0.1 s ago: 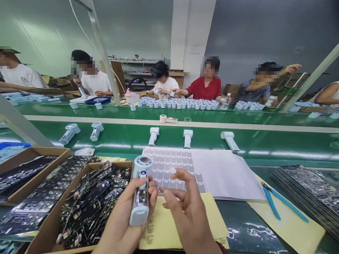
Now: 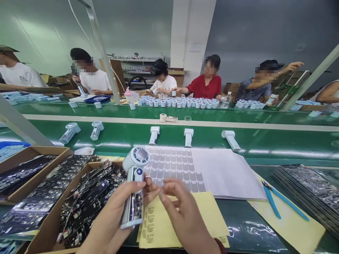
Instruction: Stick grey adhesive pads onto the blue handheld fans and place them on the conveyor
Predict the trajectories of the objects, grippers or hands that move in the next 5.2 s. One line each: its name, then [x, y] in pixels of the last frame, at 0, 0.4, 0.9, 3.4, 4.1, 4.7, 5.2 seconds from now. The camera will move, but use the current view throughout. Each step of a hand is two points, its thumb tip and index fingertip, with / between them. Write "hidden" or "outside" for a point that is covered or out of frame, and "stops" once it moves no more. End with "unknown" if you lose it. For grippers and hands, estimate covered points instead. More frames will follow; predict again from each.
light blue handheld fan: [135, 186] [139, 196] [152, 183] [148, 133] stops
light blue handheld fan: [96, 130] [96, 130] [96, 130] [150, 180] [147, 192] [146, 194] [132, 196]
grey adhesive pad: hidden hidden hidden [167, 209] [149, 215] [148, 214] hidden
left hand: [145, 184]/[146, 177] [153, 193]/[151, 186] [153, 173]/[156, 169] [158, 177]/[159, 173] [155, 178]/[152, 181] [154, 182]/[150, 184] [147, 197]/[147, 186]
right hand: [162, 196]/[162, 193] [159, 206]/[155, 211] [157, 199]/[160, 205] [171, 204]/[177, 178] [153, 212]/[162, 184] [149, 216]/[158, 181] [158, 211]/[157, 216]

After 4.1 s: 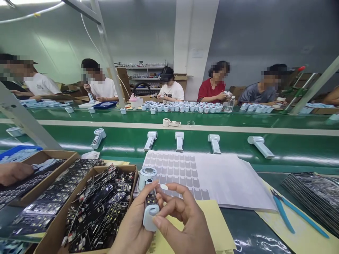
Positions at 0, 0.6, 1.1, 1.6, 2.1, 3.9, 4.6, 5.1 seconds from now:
light blue handheld fan: [149, 198] [149, 200] [135, 202] [143, 200] [156, 190] [148, 138] stops
light blue handheld fan: [98, 138] [98, 138] [98, 138] [98, 138] [98, 138] [121, 128] [152, 195] [148, 206]
grey adhesive pad: hidden hidden hidden hidden hidden hidden [173, 227] [150, 231]
left hand: [157, 184]/[155, 187] [156, 187]/[152, 189] [150, 203]/[150, 191] [159, 201]/[157, 194] [156, 183]/[156, 176] [126, 129]/[126, 132] [154, 188]/[159, 186] [152, 189]/[154, 190]
right hand: [155, 219]/[165, 190] [151, 223]/[161, 187] [160, 218]/[160, 224] [165, 210]/[168, 218] [163, 206]/[165, 210] [210, 194]/[206, 177] [183, 214]/[188, 185] [158, 227]/[166, 196]

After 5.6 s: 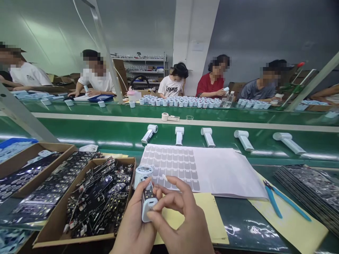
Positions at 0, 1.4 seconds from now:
light blue handheld fan: [146, 193] [154, 181]
left hand: [151, 182]/[152, 183] [152, 172]/[154, 167]
right hand: [153, 212]/[163, 180] [157, 199]/[159, 203]

